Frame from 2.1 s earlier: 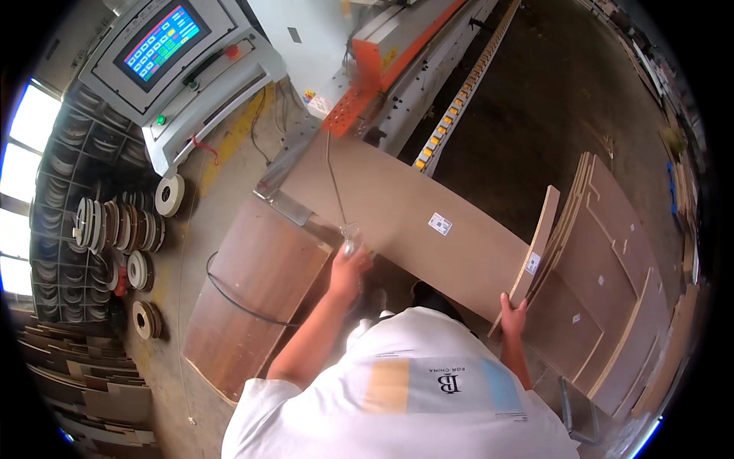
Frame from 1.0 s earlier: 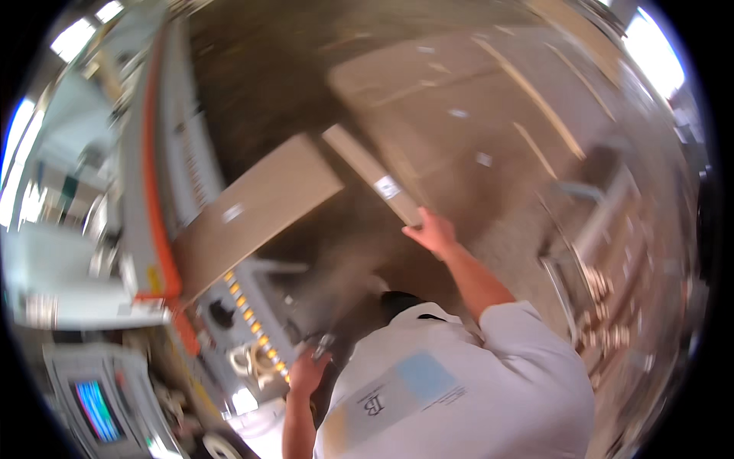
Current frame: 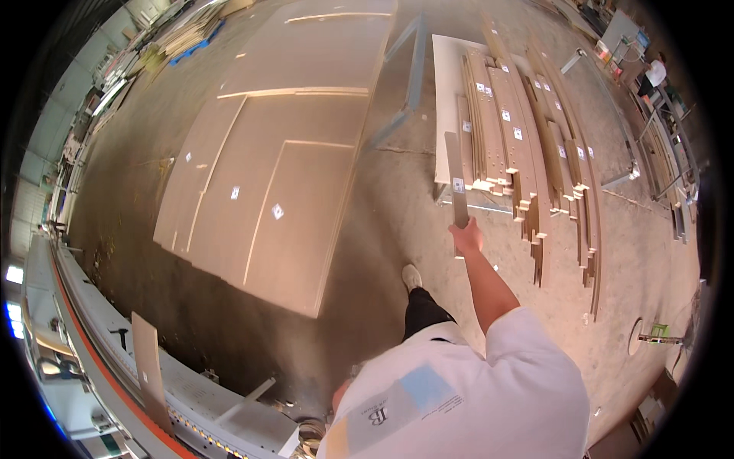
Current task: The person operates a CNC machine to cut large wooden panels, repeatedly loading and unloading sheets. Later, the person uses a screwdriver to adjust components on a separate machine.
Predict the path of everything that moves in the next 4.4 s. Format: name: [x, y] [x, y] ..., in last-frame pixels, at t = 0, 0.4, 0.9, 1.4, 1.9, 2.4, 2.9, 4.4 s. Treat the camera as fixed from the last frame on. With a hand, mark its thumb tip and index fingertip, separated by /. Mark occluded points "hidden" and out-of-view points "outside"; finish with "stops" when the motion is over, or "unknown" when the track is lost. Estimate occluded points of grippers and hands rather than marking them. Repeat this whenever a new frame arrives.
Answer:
metal air blow gun: [354, 371] [376, 356] [375, 349] [303, 389] [298, 385] [294, 431] outside hidden
narrow wooden strip: [458, 186] [467, 134] [467, 134] [467, 134] [467, 134] hidden hidden hidden
left hand: [360, 385]/[356, 380] [380, 368]/[375, 369] [384, 358]/[377, 369] [319, 387]/[326, 393] [312, 388]/[311, 391] [311, 430]/[313, 434] outside [203, 396]/[206, 392]
right hand: [452, 226]/[467, 218] [463, 167]/[477, 162] [451, 190]/[456, 175] [408, 294]/[412, 292] [369, 283]/[374, 284] [283, 284]/[289, 291] [248, 328]/[256, 330] [239, 320]/[246, 319]

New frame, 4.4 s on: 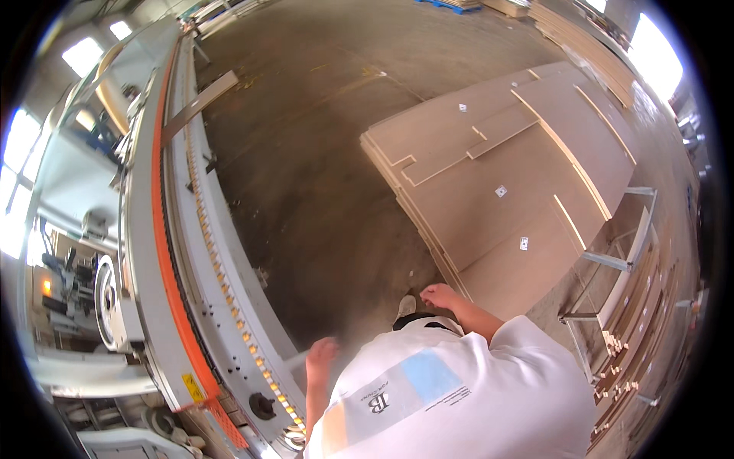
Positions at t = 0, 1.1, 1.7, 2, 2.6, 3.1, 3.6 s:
long brown wooden panel: [447, 122] [442, 121] [416, 126] [385, 143] [367, 214] [363, 333] [333, 376]
left hand: [325, 345]/[327, 340] [374, 157]/[373, 160] [344, 169]/[342, 172] [303, 203]/[303, 205] [273, 314]/[278, 315] [265, 395]/[267, 397] [300, 434]/[284, 447]
right hand: [421, 295]/[423, 297] [439, 284]/[437, 287] [445, 274]/[442, 280] [425, 186]/[423, 193] [424, 203]/[422, 208] [475, 240]/[467, 243] [473, 315]/[459, 320]

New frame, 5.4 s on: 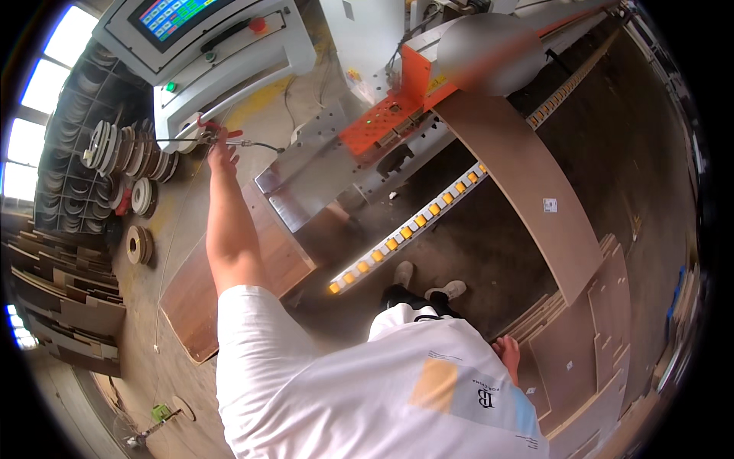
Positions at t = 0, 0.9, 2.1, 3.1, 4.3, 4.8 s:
metal air blow gun: [209, 138] [523, 252] [582, 347] [524, 329] [367, 351] [187, 202]
left hand: [223, 129]/[223, 137] [481, 227]/[480, 212] [570, 343]/[574, 333] [506, 321]/[510, 314] [350, 334]/[356, 316] [210, 185]/[210, 182]
right hand: [508, 336]/[506, 335] [484, 350]/[487, 349] [441, 394]/[435, 390] [428, 389]/[421, 385] [485, 371]/[474, 372] [417, 355]/[414, 356]

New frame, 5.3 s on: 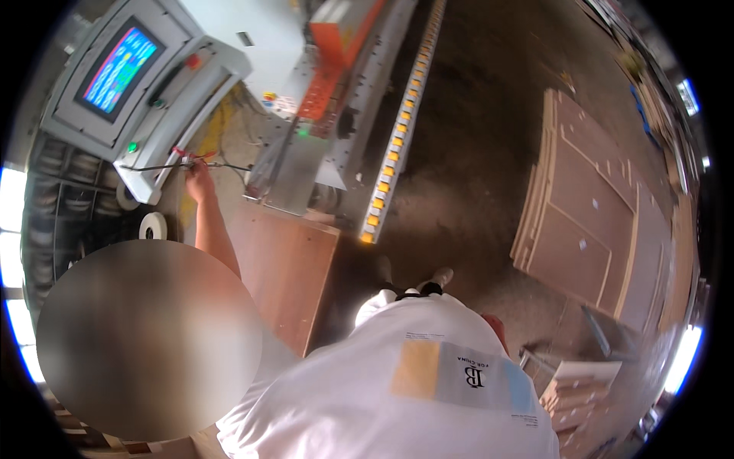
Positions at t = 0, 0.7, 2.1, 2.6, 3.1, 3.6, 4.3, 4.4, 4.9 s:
metal air blow gun: [189, 164] [204, 167] [204, 167] [204, 167] [204, 167] [204, 167] [204, 167] [204, 167] hidden
left hand: [194, 159]/[196, 158] [373, 273]/[373, 270] [336, 252]/[331, 256] [406, 343]/[399, 336] [407, 354]/[397, 345] [398, 342]/[388, 335] [395, 341]/[390, 336] [395, 337]/[391, 333] [387, 308]/[388, 307]
right hand: [480, 319]/[479, 317] [451, 347]/[457, 346] [458, 368]/[463, 368] [451, 359]/[463, 353] [448, 357]/[459, 349] [448, 357]/[453, 349] [447, 354]/[451, 348] [451, 354]/[454, 350] [477, 366]/[473, 366]

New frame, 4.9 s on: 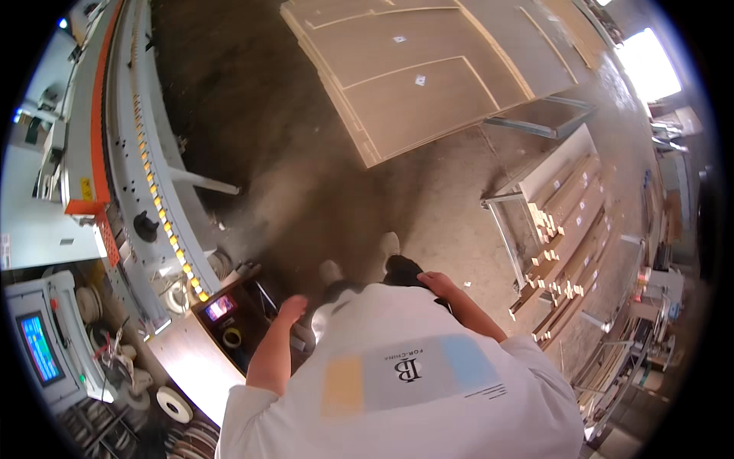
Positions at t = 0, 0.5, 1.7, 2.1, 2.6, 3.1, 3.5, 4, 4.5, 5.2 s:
gray work glove: hidden hidden hidden hidden hidden [319, 327] [353, 337] [390, 408] [394, 444] outside
left hand: [306, 306]/[307, 304] [363, 306]/[360, 305] [290, 377]/[283, 381] [279, 392]/[273, 396] [262, 405]/[261, 409] [317, 351]/[318, 344] [368, 358]/[364, 348] [399, 414]/[397, 406] [397, 443]/[400, 436] outside
right hand: [418, 277]/[420, 277] [438, 251]/[440, 252] [409, 291]/[412, 287] [410, 287]/[411, 284] [410, 287]/[412, 284] [362, 335]/[356, 324] [367, 342]/[367, 336] [400, 410]/[401, 403] [400, 448]/[397, 443] outside

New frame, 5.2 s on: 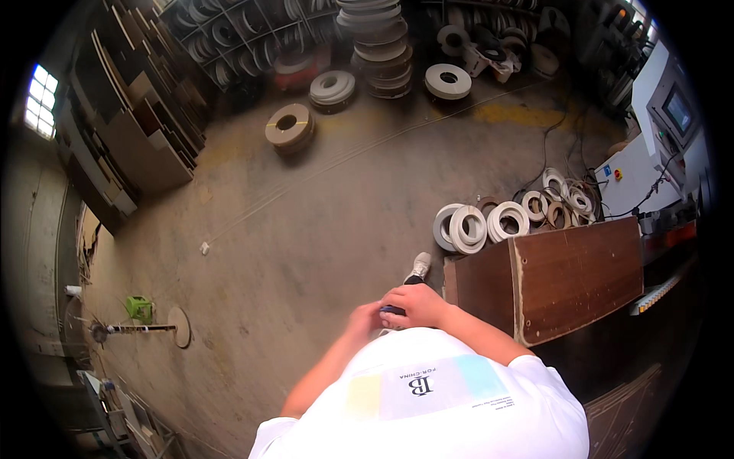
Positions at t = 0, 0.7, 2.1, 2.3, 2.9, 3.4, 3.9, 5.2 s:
gray work glove: [391, 310] [441, 122] [563, 53] [575, 49] [600, 48] [623, 56] [640, 70] [672, 135]
left hand: [381, 305]/[390, 307] [439, 132]/[432, 139] [560, 50]/[555, 50] [571, 45]/[566, 45] [598, 51]/[595, 50] [614, 58]/[611, 58] [626, 67]/[625, 69] [659, 121]/[658, 121]
right hand: [388, 318]/[390, 308] [445, 117]/[438, 117] [564, 56]/[558, 56] [576, 50]/[570, 51] [601, 47]/[597, 47] [623, 52]/[620, 51] [641, 69]/[640, 70] [675, 141]/[674, 144]

